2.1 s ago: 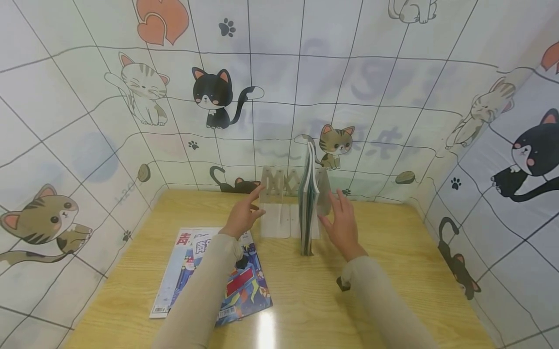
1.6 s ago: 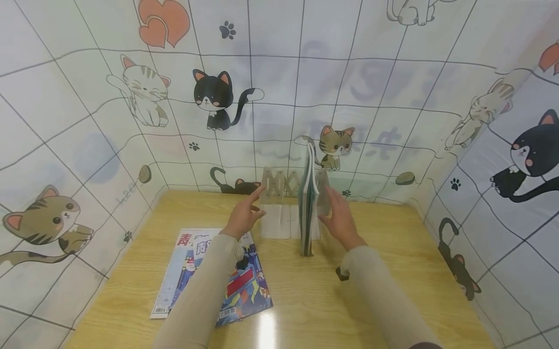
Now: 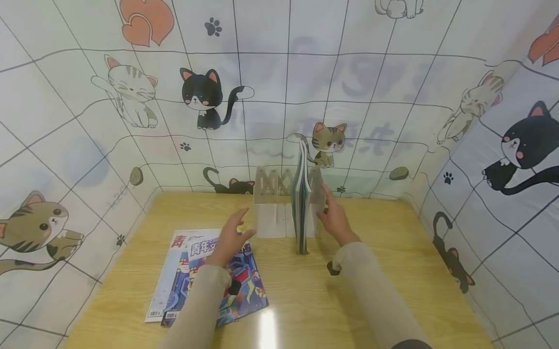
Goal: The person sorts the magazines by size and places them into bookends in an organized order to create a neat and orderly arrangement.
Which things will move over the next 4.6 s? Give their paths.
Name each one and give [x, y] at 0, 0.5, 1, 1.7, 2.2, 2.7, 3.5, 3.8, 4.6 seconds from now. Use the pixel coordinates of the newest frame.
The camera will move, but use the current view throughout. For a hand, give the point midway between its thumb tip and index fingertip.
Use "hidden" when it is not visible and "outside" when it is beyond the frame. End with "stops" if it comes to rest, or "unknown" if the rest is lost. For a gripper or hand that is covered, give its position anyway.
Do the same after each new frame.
left hand: [255, 218] [242, 226] [232, 235] [218, 242] [209, 249] [206, 250] [208, 255] [208, 257] [216, 244]

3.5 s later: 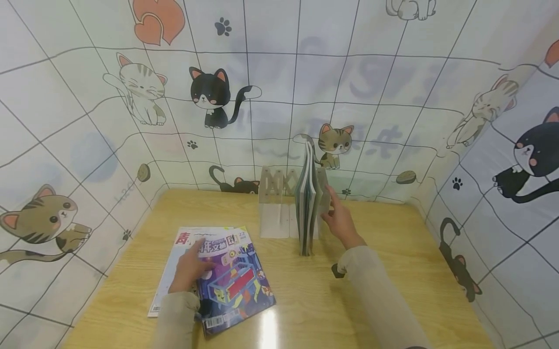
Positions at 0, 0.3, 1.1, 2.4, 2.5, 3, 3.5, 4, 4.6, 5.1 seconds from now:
purple illustrated magazine: [232, 276] [234, 278] [239, 271] [241, 263] [244, 258] [252, 238] [257, 226] [259, 222] [262, 216] [262, 212]
left hand: [212, 253] [212, 255] [220, 243] [230, 237] [232, 235] [240, 223] [247, 216] [250, 213] [252, 211] [254, 211]

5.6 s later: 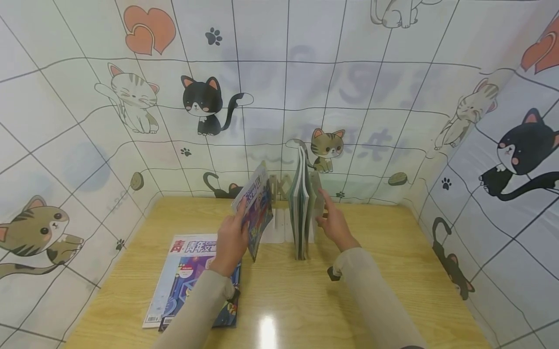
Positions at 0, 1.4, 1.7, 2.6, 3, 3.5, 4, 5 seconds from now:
left hand: [249, 211] [251, 204] [252, 206] [253, 210] [251, 208] [252, 210] [251, 219] [226, 224]

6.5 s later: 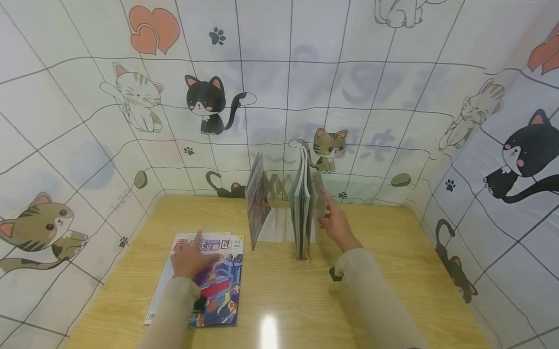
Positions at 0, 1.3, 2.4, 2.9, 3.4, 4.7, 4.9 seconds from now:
purple illustrated magazine: [209, 278] [210, 283] [212, 284] [211, 280] [213, 280] [222, 265] [225, 258]
left hand: [213, 243] [203, 248] [198, 248] [194, 244] [197, 242] [203, 229] [203, 226]

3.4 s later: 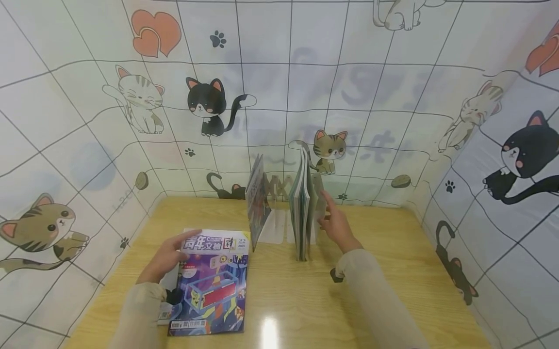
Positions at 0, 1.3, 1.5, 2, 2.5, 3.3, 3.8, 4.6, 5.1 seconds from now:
purple illustrated magazine: [212, 280] [221, 265] [223, 258] [228, 247] [234, 243] [246, 238] [249, 229] [253, 222] [253, 218]
left hand: [198, 243] [203, 230] [203, 226] [207, 221] [216, 221] [227, 224] [232, 222] [241, 217] [243, 215]

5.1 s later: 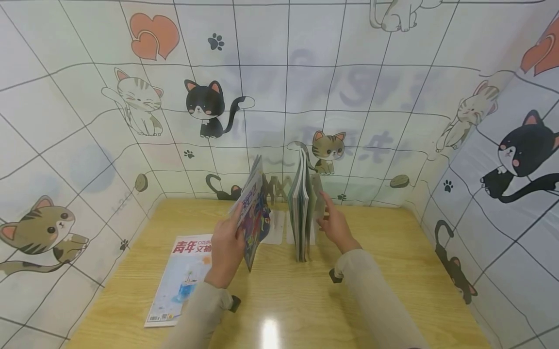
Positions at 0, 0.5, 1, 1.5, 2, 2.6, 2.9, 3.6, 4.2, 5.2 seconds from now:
purple illustrated magazine: [252, 219] [253, 217] [254, 215] [253, 212] [255, 209] stops
left hand: [242, 216] [239, 220] [245, 230] [245, 223] [247, 217] [248, 216] [248, 216] [248, 218] [248, 223] [228, 227]

